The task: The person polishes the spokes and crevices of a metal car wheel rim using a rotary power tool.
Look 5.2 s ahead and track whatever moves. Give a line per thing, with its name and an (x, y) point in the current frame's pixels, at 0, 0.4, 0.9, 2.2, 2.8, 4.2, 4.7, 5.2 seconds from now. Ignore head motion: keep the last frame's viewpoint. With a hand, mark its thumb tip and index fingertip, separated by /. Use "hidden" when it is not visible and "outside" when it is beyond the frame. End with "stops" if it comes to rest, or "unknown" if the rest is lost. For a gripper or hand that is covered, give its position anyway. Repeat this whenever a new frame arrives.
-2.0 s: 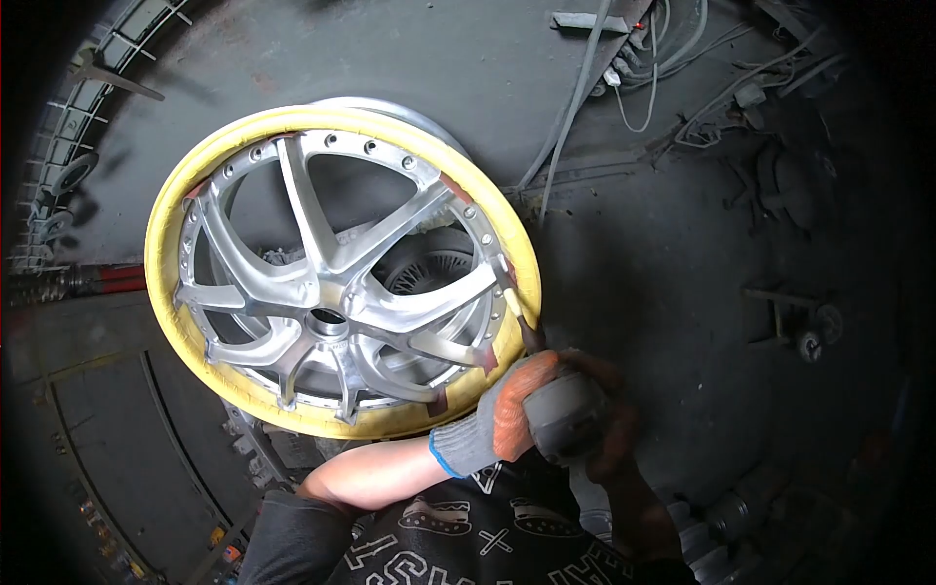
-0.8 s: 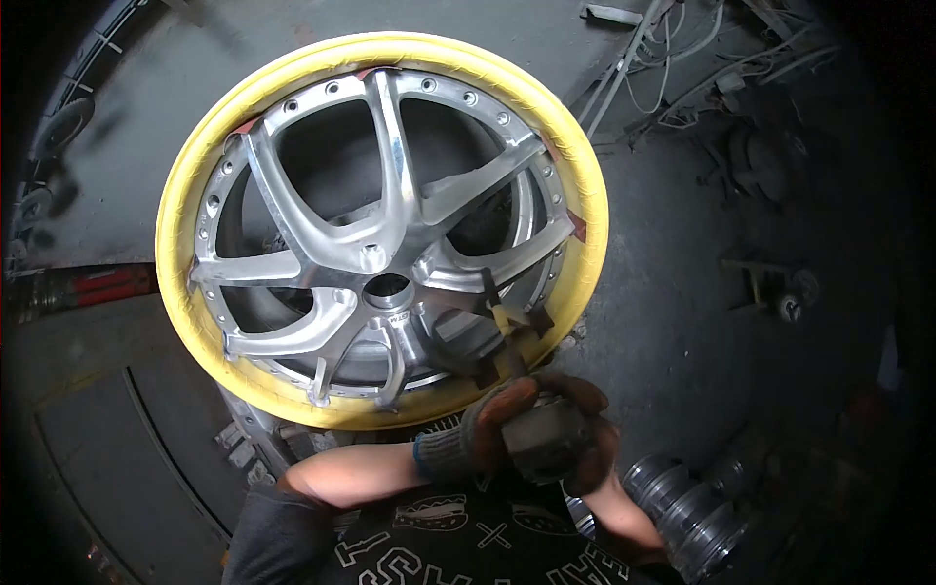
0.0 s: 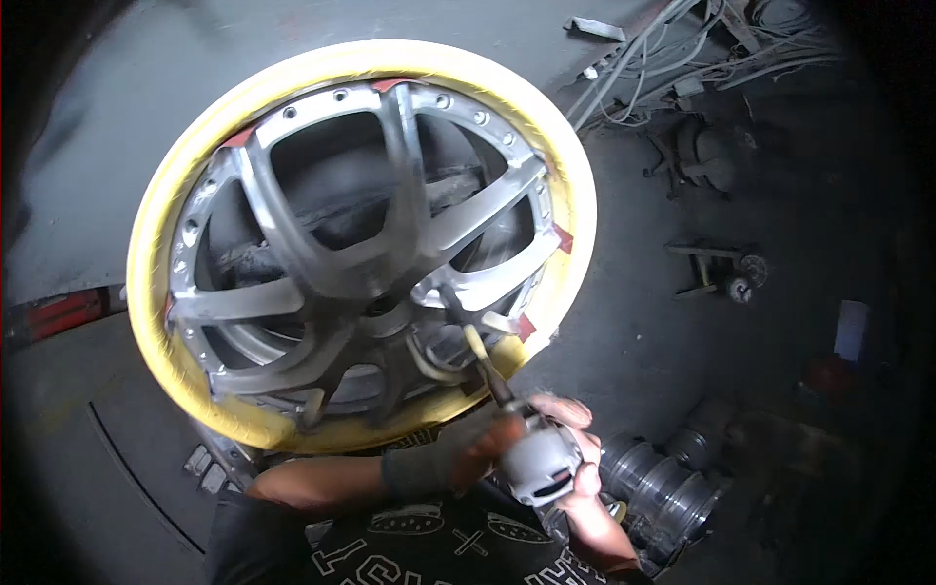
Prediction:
gray rotary power tool: (532, 446) (629, 375) (629, 367) (540, 443) (475, 451) (576, 390) (592, 388) (629, 383)
left hand: (504, 419)/(538, 414) (642, 380)/(657, 356) (627, 346)/(648, 345) (540, 413)/(581, 417) (470, 411)/(517, 428) (611, 387)/(590, 360) (624, 414)/(605, 385) (644, 433)/(654, 335)
right hand: (595, 470)/(535, 408) (674, 405)/(627, 362) (670, 376)/(626, 339) (594, 460)/(545, 410) (532, 475)/(494, 421) (592, 359)/(547, 344) (640, 353)/(567, 345) (637, 386)/(604, 353)

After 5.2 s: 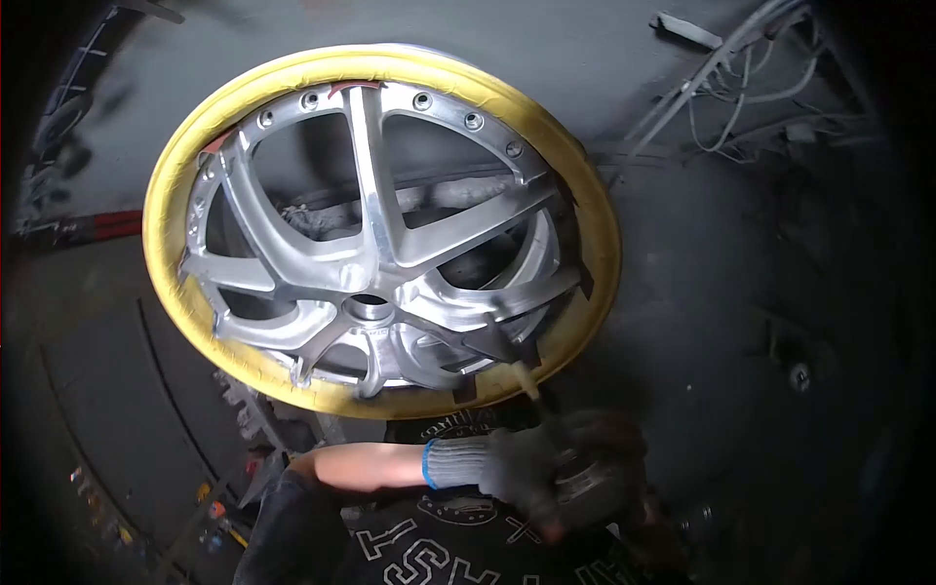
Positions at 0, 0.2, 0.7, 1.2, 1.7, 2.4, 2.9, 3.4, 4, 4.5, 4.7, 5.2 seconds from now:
gray rotary power tool: (578, 475) (570, 480) (577, 478) (606, 462) (622, 437) (565, 467) (485, 484) (410, 483) (369, 464) (578, 466) (599, 447) (567, 462)
left hand: (567, 534)/(635, 434) (522, 539)/(615, 495) (551, 478)/(588, 483) (616, 435)/(641, 448) (617, 426)/(642, 417) (569, 472)/(603, 456) (496, 465)/(525, 472) (392, 453)/(480, 491) (356, 426)/(410, 477) (585, 423)/(608, 467) (598, 398)/(624, 442) (573, 428)/(616, 443)
right hand: (585, 483)/(566, 431) (571, 491)/(587, 431) (623, 542)/(605, 461) (646, 494)/(633, 430) (679, 458)/(640, 406) (614, 498)/(592, 426) (515, 532)/(515, 446) (444, 530)/(463, 455) (401, 514)/(424, 438) (619, 499)/(600, 429) (644, 466)/(624, 419) (616, 484)/(595, 420)

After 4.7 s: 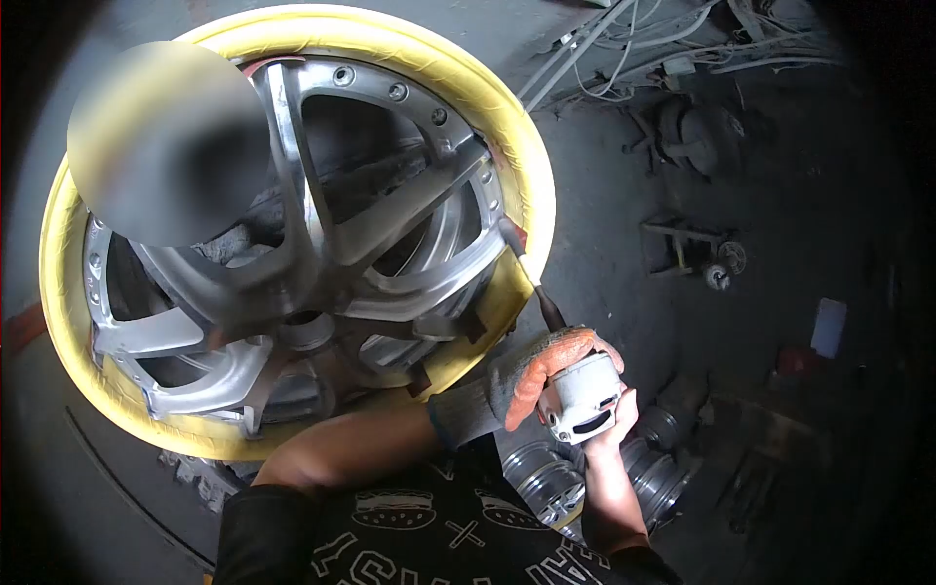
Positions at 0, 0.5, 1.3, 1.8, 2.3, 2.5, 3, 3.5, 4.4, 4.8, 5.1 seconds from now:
gray rotary power tool: (579, 385) (560, 408) (487, 470) (425, 487) (452, 494) (541, 442) (582, 371) (540, 418) (411, 482) (386, 481) (465, 492)
left hand: (568, 340)/(606, 371) (557, 374)/(599, 374) (493, 434)/(527, 446) (398, 457)/(488, 457) (437, 464)/(508, 467) (536, 419)/(584, 441) (574, 356)/(615, 349) (543, 414)/(567, 394) (408, 463)/(471, 462) (395, 477)/(454, 452) (475, 467)/(521, 477)
right hand: (626, 388)/(585, 354) (613, 410)/(565, 362) (550, 486)/(500, 416) (487, 506)/(451, 435) (523, 509)/(473, 438) (589, 442)/(560, 407) (638, 374)/(580, 336) (590, 427)/(534, 381) (468, 514)/(430, 429) (443, 514)/(411, 436) (529, 512)/(483, 436)

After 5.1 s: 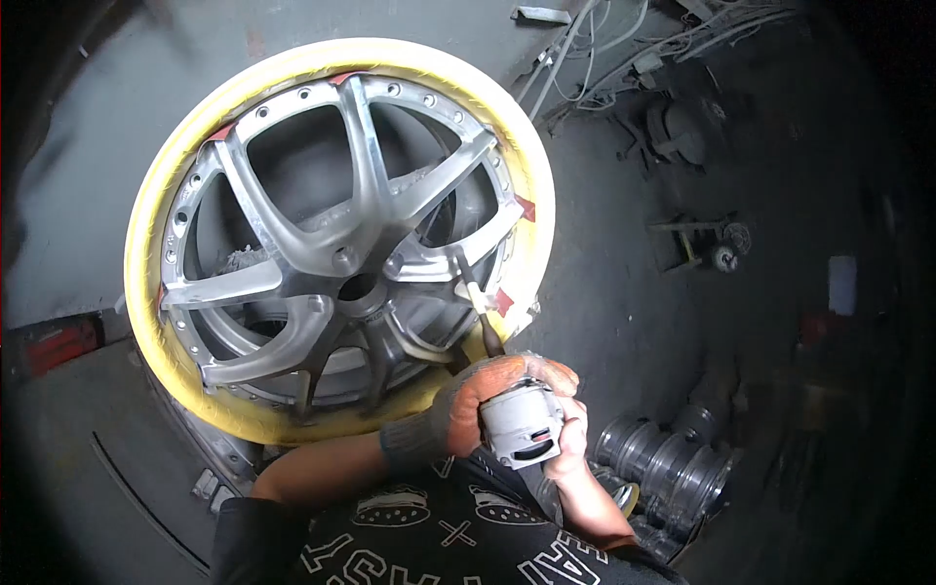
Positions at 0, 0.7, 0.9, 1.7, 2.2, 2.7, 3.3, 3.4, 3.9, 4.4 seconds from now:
gray rotary power tool: (515, 412) (597, 299) (596, 310) (485, 385) (557, 339) (593, 290) (530, 347) (514, 354) (536, 342) (596, 276)
left hand: (521, 372)/(562, 382) (584, 260)/(618, 266) (577, 275)/(616, 276) (462, 332)/(532, 359) (536, 288)/(588, 316) (570, 241)/(616, 258) (486, 291)/(543, 299) (466, 300)/(527, 308) (468, 285)/(532, 299) (576, 224)/(611, 241)
right hand: (576, 422)/(523, 372) (631, 289)/(584, 283) (625, 298)/(578, 290) (542, 389)/(504, 342) (616, 335)/(564, 311) (630, 278)/(582, 269) (569, 347)/(542, 311) (555, 353)/(529, 313) (588, 331)/(546, 297) (636, 261)/(589, 251)

